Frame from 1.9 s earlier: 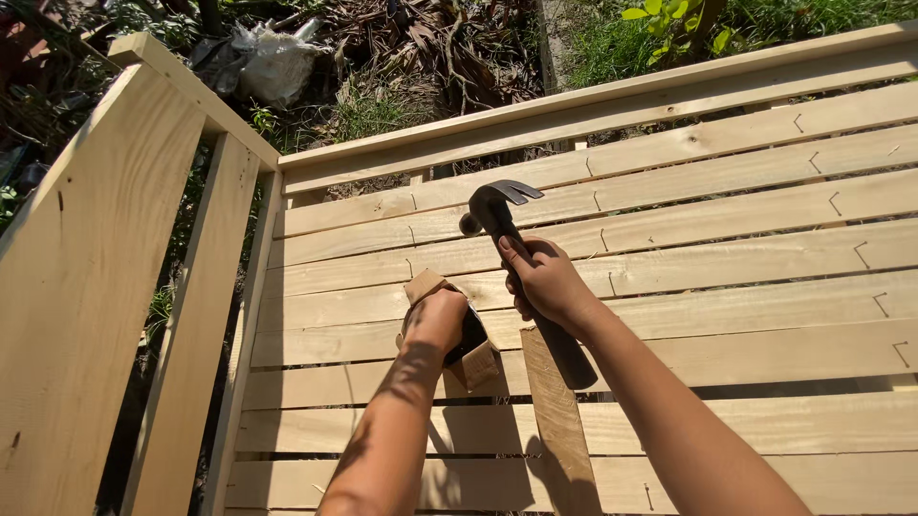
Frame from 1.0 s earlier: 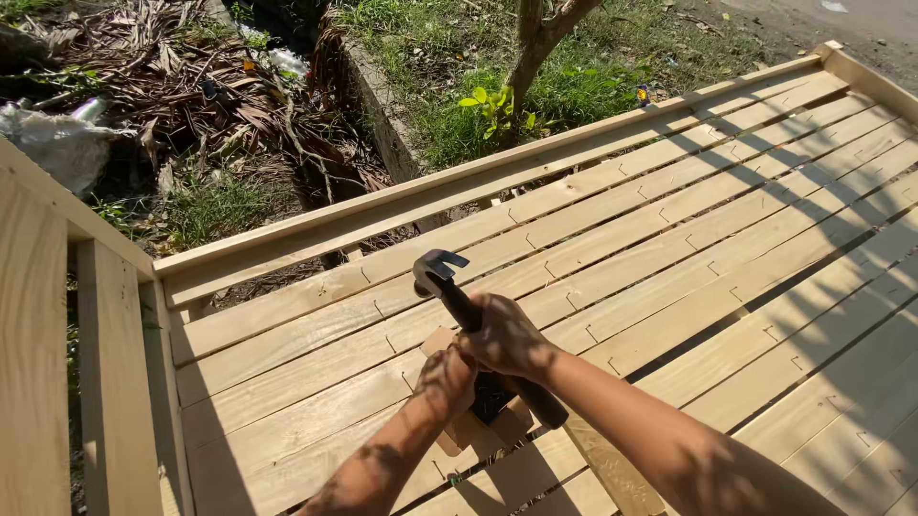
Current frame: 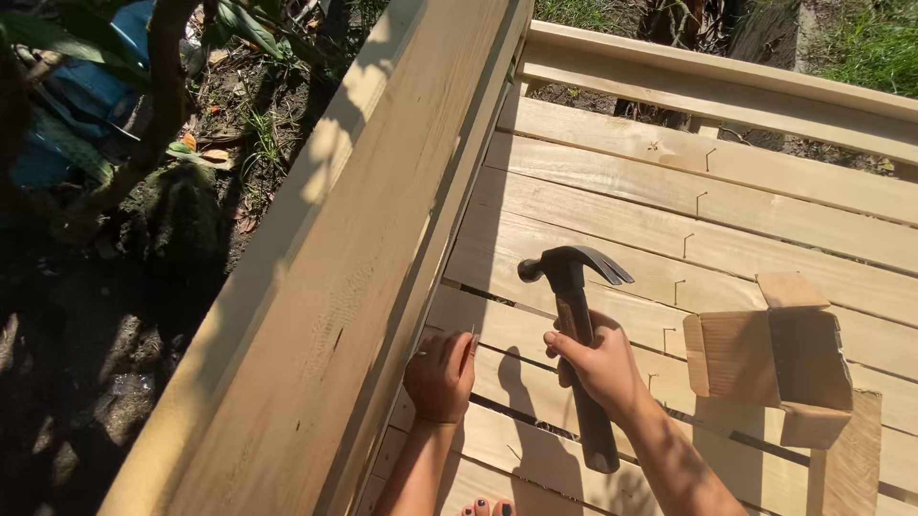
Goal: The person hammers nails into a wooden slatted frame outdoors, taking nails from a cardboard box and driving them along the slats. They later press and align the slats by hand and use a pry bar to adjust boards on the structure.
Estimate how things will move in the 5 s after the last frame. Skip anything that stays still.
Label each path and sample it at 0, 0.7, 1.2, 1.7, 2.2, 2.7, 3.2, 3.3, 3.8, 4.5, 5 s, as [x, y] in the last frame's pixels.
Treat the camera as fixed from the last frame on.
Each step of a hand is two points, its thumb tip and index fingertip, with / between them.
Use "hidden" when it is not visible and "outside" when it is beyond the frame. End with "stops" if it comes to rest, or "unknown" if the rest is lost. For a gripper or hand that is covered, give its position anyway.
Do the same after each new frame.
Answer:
claw hammer: [579, 338] [537, 361] [527, 364] [498, 359] [502, 350] [673, 370] [910, 464] [902, 458] [907, 438] [738, 341] [569, 320]
small metal nail: [473, 333] [445, 319] [445, 311] [447, 321] [449, 329] hidden hidden hidden hidden hidden hidden
small metal nail: hidden hidden hidden hidden hidden hidden hidden hidden hidden [662, 334] [533, 313]
left hand: [471, 337]/[464, 332] [446, 318]/[442, 322] [446, 313]/[442, 313] [444, 312]/[439, 311] [451, 334]/[446, 340] [621, 337]/[627, 324] [771, 384]/[769, 374] [765, 382]/[771, 372] [837, 355]/[823, 347] [656, 337]/[657, 325] [528, 315]/[527, 303]
right hand: [548, 334]/[555, 336] [508, 360]/[518, 356] [499, 366]/[507, 356] [474, 338]/[486, 346] [481, 338]/[486, 359] [669, 346]/[651, 353] outside/[872, 432] outside/[865, 430] outside/[868, 418] [677, 337]/[691, 332] [536, 321]/[550, 315]

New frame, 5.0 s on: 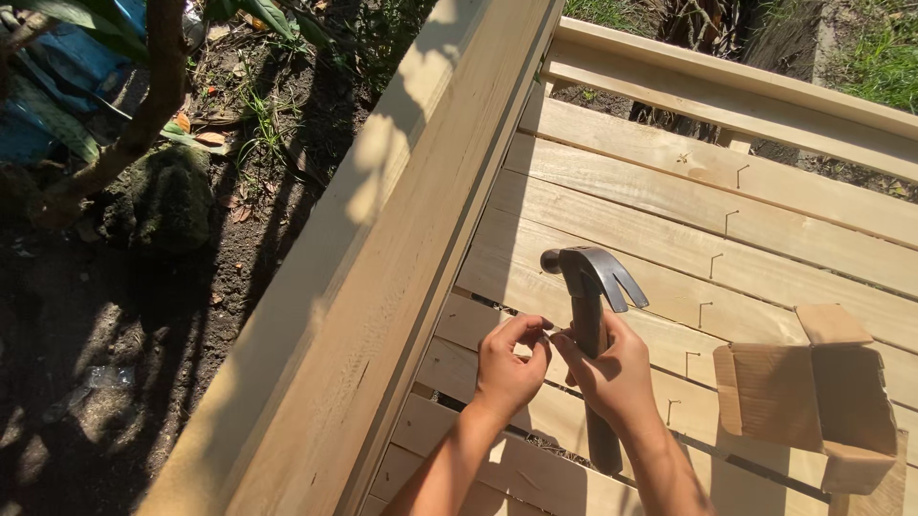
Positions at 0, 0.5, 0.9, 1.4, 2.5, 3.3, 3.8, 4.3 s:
claw hammer: [591, 341] [574, 352] [571, 356] [525, 335] [666, 374] [898, 489] [874, 477] outside
small metal nail: [552, 331] [481, 279] [475, 281] hidden hidden hidden hidden hidden
left hand: [546, 332]/[546, 320] [484, 283]/[479, 285] [476, 282]/[472, 284] [473, 281]/[469, 282] [542, 316]/[531, 296] [733, 398]/[728, 395] [750, 402]/[745, 397] [835, 443]/[830, 427]
right hand: [556, 341]/[571, 334] [547, 350]/[559, 348] [543, 352]/[556, 353] [510, 315]/[516, 337] [668, 342]/[647, 364] [874, 458]/[864, 458] [849, 445]/[847, 449] [892, 445]/[897, 434]

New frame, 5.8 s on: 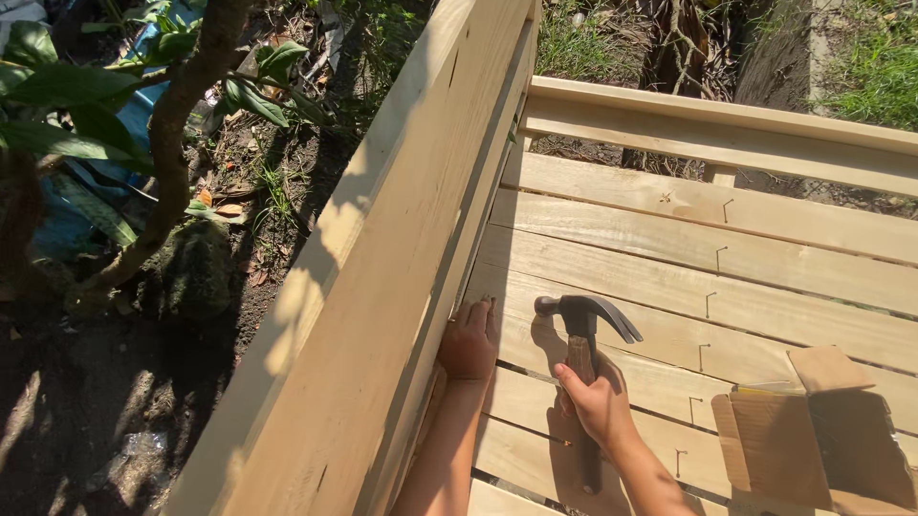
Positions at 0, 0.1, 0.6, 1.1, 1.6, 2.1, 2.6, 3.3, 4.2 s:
claw hammer: [582, 376] [582, 377] [578, 383] [578, 378] [546, 323] [545, 327] [542, 319] [914, 460] outside
small metal nail: [491, 300] [485, 295] [477, 293] [479, 288] [482, 285] [485, 284] [487, 281] hidden hidden
left hand: [494, 302]/[486, 311] [486, 294]/[481, 305] [477, 292]/[472, 294] [480, 287]/[477, 293] [483, 287]/[483, 288] [492, 292]/[486, 293] [504, 323]/[493, 307] [753, 452]/[776, 447] [787, 432]/[783, 411]
right hand: [556, 366]/[562, 380] [555, 366]/[561, 382] [553, 372]/[557, 381] [549, 366]/[556, 376] [523, 311]/[532, 326] [525, 313]/[534, 332] [517, 310]/[522, 332] [873, 435]/[883, 441] [900, 431]/[913, 438]

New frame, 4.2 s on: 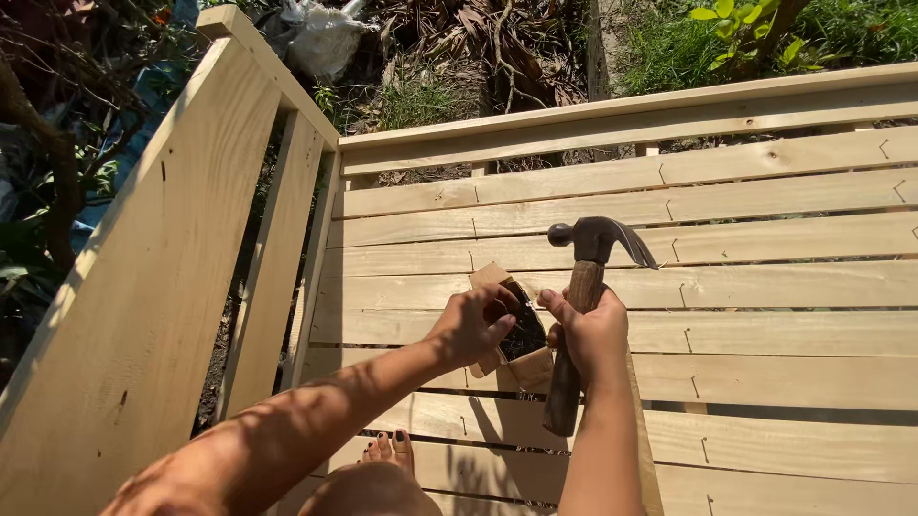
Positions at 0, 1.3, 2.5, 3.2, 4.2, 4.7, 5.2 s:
claw hammer: [579, 307] [410, 307] [364, 280] [362, 268] [361, 274] [452, 278] [621, 339]
left hand: [511, 321]/[512, 308] [344, 271]/[343, 271] [350, 272]/[350, 269] [348, 268]/[351, 269] [368, 286]/[364, 281] [393, 265]/[395, 260] [545, 355]/[551, 350]
right hand: [547, 293]/[565, 296] [389, 311]/[400, 312] [348, 269]/[363, 285] [351, 255]/[360, 274] [343, 263]/[357, 282] [446, 257]/[444, 282] [593, 331]/[604, 325]

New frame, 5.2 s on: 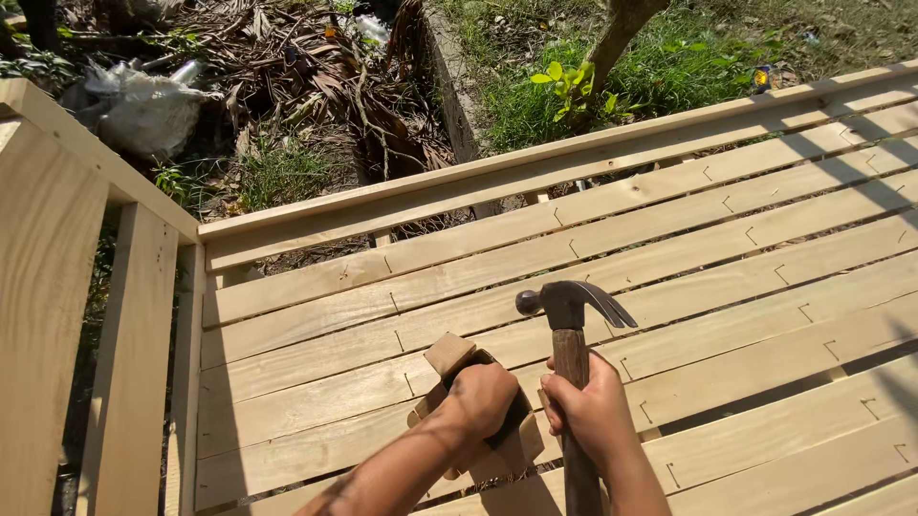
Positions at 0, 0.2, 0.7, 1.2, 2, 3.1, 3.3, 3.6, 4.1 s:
claw hammer: [572, 377] [560, 395] [528, 404] [518, 379] [556, 378] [374, 387] [344, 407] [352, 421] [352, 425]
left hand: [490, 411]/[494, 403] [477, 422]/[476, 419] [482, 425]/[475, 423] [471, 395]/[471, 382] [496, 399]/[496, 394] [239, 349]/[232, 354] [239, 342]/[234, 348] [239, 345]/[237, 350] [236, 353]/[238, 360]
right hand: [545, 377]/[551, 367] [532, 389]/[539, 381] [502, 404]/[509, 405] [481, 382]/[491, 378] [526, 377]/[533, 370] [341, 402]/[358, 388] [313, 430]/[332, 421] [325, 444]/[345, 437] [326, 450]/[342, 438]

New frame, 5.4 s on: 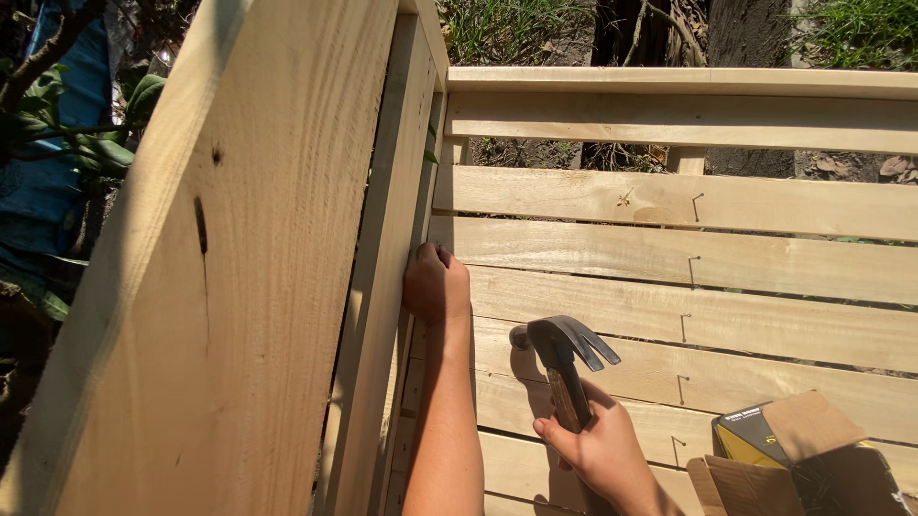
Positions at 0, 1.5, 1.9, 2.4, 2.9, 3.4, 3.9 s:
claw hammer: [568, 398] [533, 302] [498, 258] [507, 255] [493, 247] [493, 263] outside
small metal nail: [436, 247] [442, 226] [442, 223] [441, 224] [434, 229] [434, 229] hidden
left hand: [441, 250]/[439, 255] [444, 223]/[446, 224] [446, 222]/[445, 224] [445, 219]/[443, 221] [479, 278]/[471, 253] [476, 265]/[468, 246] [793, 431]/[795, 428]
right hand: [534, 421]/[549, 405] [508, 278]/[517, 301] [477, 235]/[485, 263] [487, 230]/[496, 262] [473, 230]/[481, 258] [474, 232]/[484, 264] outside/[915, 433]

